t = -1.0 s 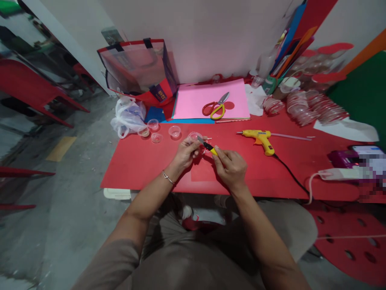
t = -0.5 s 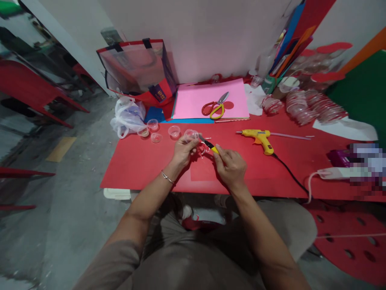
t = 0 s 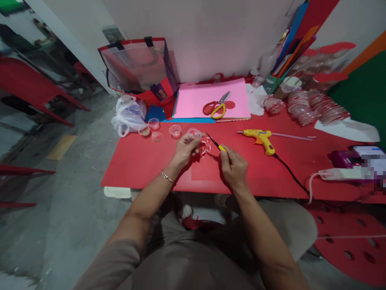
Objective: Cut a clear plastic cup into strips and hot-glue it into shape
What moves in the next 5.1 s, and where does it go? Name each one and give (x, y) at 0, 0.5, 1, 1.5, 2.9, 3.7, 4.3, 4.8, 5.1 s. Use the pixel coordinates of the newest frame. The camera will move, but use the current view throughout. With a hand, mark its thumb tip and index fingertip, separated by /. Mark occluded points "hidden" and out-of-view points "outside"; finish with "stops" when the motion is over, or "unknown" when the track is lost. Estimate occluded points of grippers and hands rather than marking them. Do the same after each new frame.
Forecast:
yellow and black utility knife: (221, 148) (218, 149) (217, 149) (218, 150) (214, 150) stops
small clear plastic cup: (194, 136) (196, 137) (197, 138) (196, 138) (196, 138) (193, 143) (192, 141) (191, 144) (191, 144)
right hand: (222, 153)/(219, 146) (220, 154)/(219, 146) (218, 154)/(217, 145) (220, 153)/(216, 148) (216, 156)/(215, 146) stops

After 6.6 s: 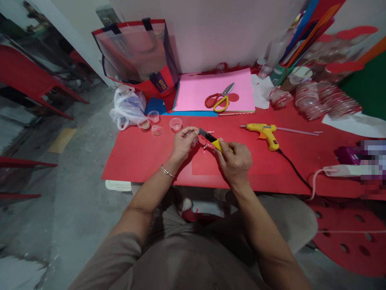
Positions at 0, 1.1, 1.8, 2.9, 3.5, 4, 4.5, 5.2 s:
small clear plastic cup: (192, 139) (193, 138) (192, 133) stops
left hand: (199, 130)/(198, 132) (198, 127)/(199, 132) (189, 124)/(198, 125) (197, 125)/(199, 131) (199, 129)/(199, 130) (203, 135)/(197, 137) (204, 137)/(199, 136) (204, 136)/(195, 140)

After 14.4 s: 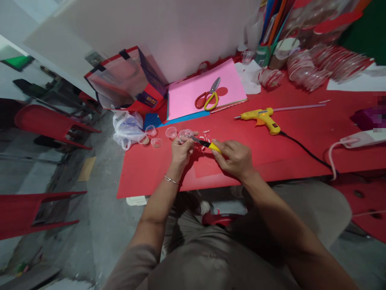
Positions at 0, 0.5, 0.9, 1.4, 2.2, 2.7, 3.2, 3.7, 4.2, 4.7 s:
left hand: (194, 137)/(190, 146) (194, 136)/(193, 142) (194, 137)/(191, 144) (195, 138)/(191, 144) (190, 134)/(196, 136) (192, 135)/(193, 141) stops

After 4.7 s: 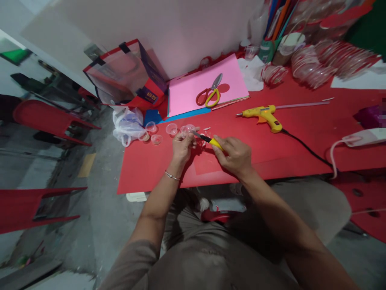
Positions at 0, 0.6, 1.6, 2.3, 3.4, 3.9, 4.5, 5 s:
yellow and black utility knife: (213, 143) (219, 137) (217, 138) (216, 139) (218, 137) (216, 140) stops

